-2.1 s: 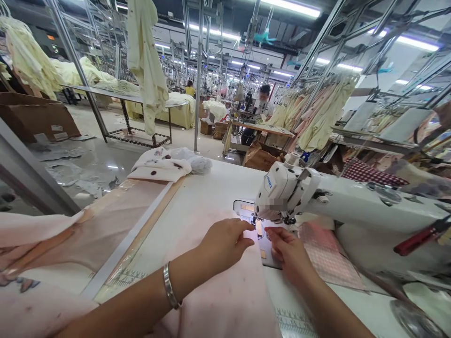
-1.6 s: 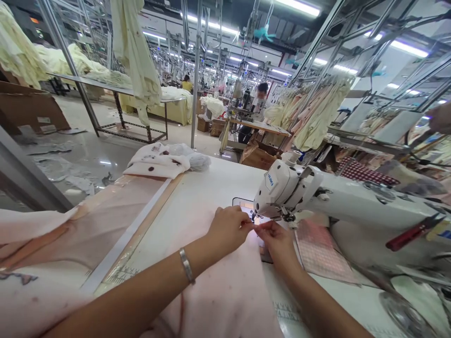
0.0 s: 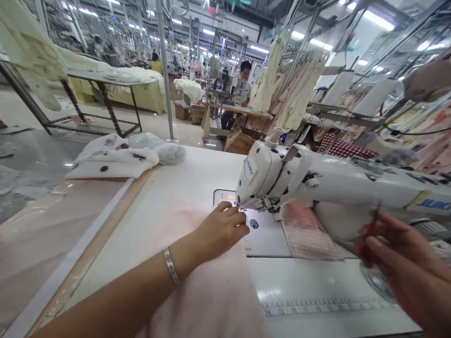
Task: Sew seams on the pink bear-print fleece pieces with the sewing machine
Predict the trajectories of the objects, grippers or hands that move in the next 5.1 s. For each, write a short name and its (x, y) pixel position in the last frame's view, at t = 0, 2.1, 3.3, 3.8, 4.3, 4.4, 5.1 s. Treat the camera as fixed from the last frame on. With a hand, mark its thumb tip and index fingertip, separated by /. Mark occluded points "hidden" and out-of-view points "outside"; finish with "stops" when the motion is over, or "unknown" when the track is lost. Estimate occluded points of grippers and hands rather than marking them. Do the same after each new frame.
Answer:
pink bear-print fleece garment: (201, 291) (206, 268) (208, 267) (209, 268) (203, 284) (178, 308) hidden
red-handled thread snips: (371, 235) hidden hidden hidden hidden (398, 214) (398, 214)
left hand: (242, 225)/(244, 231) (232, 211)/(233, 218) (232, 211)/(232, 218) (233, 211)/(233, 218) (234, 231)/(239, 231) (217, 243)/(231, 234) (157, 194)/(171, 209)
right hand: (358, 232)/(364, 212) (238, 215)/(238, 214) unknown

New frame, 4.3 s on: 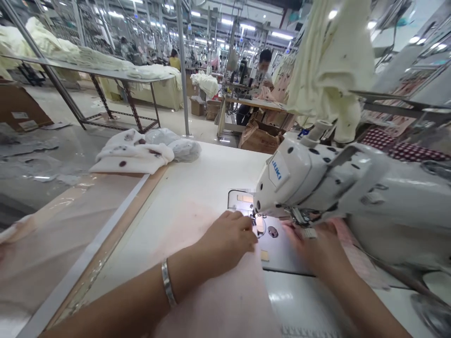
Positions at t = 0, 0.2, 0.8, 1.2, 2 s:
pink bear-print fleece garment: (215, 296) (187, 319) hidden hidden hidden
left hand: (250, 239)/(256, 240) (231, 251)/(247, 242) unknown
right hand: (284, 227)/(285, 229) (305, 275)/(298, 267) unknown

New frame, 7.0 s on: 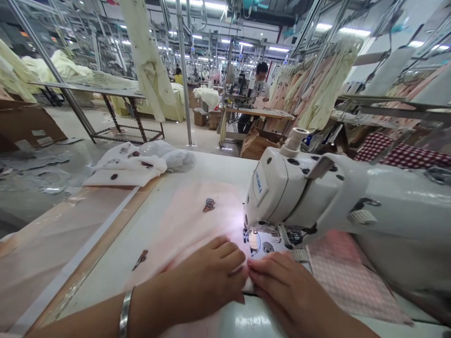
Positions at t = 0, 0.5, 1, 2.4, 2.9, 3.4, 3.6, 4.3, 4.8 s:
pink bear-print fleece garment: (187, 249) (186, 245) (189, 242) outside hidden outside outside outside outside
left hand: (247, 302)/(241, 280) (246, 289)/(244, 279) (243, 257)/(242, 254) unknown
right hand: (262, 280)/(248, 274) (272, 303)/(260, 282) (266, 263)/(249, 254) outside unknown

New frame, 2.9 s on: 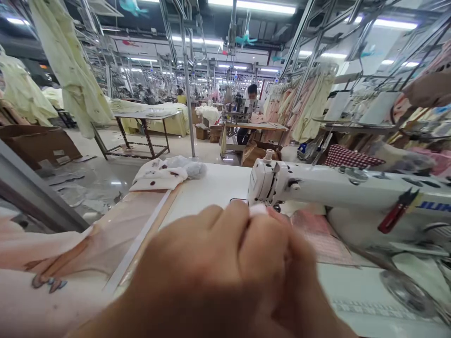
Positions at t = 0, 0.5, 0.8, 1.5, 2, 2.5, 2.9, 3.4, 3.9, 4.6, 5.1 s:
pink bear-print fleece garment: (63, 305) (208, 278) (208, 269) (221, 277) (217, 271) (212, 269) (212, 269) (208, 249) (210, 238) (208, 233) (209, 228)
left hand: (257, 255)/(257, 259) (231, 204)/(239, 202) (243, 253)/(243, 251) (242, 248)/(245, 245) (243, 230)/(239, 231) (244, 247)/(246, 240) (237, 226)/(241, 232) (248, 243)/(250, 229) (250, 251)/(250, 239) (249, 258)/(244, 262) (247, 240)/(251, 236)
right hand: (246, 287)/(265, 223) (268, 290)/(265, 267) (253, 289)/(248, 271) unknown

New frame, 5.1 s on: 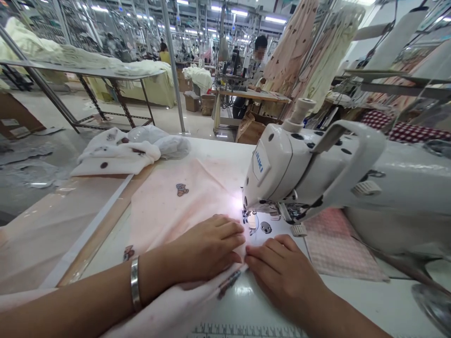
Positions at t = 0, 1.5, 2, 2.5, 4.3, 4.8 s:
pink bear-print fleece garment: (183, 235) (131, 262) (131, 264) (144, 259) (174, 277) (201, 288)
left hand: (241, 256)/(247, 245) (163, 265)/(176, 247) (220, 237)/(219, 244) (234, 259)/(229, 260) (220, 320)/(237, 290) (237, 261)/(244, 239)

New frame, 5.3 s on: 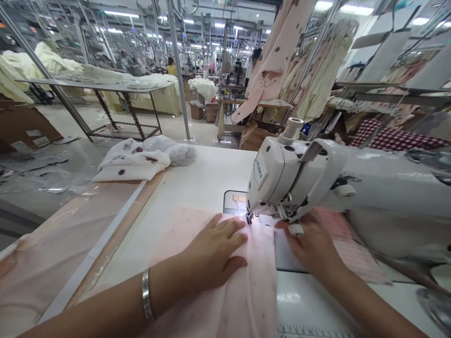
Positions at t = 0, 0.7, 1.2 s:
pink bear-print fleece garment: (215, 286) (220, 286) (229, 261)
left hand: (245, 259)/(249, 243) (252, 259)/(253, 241) (254, 247)/(247, 218)
right hand: (285, 226)/(277, 230) (262, 270)/(254, 241) (265, 249)/(259, 229)

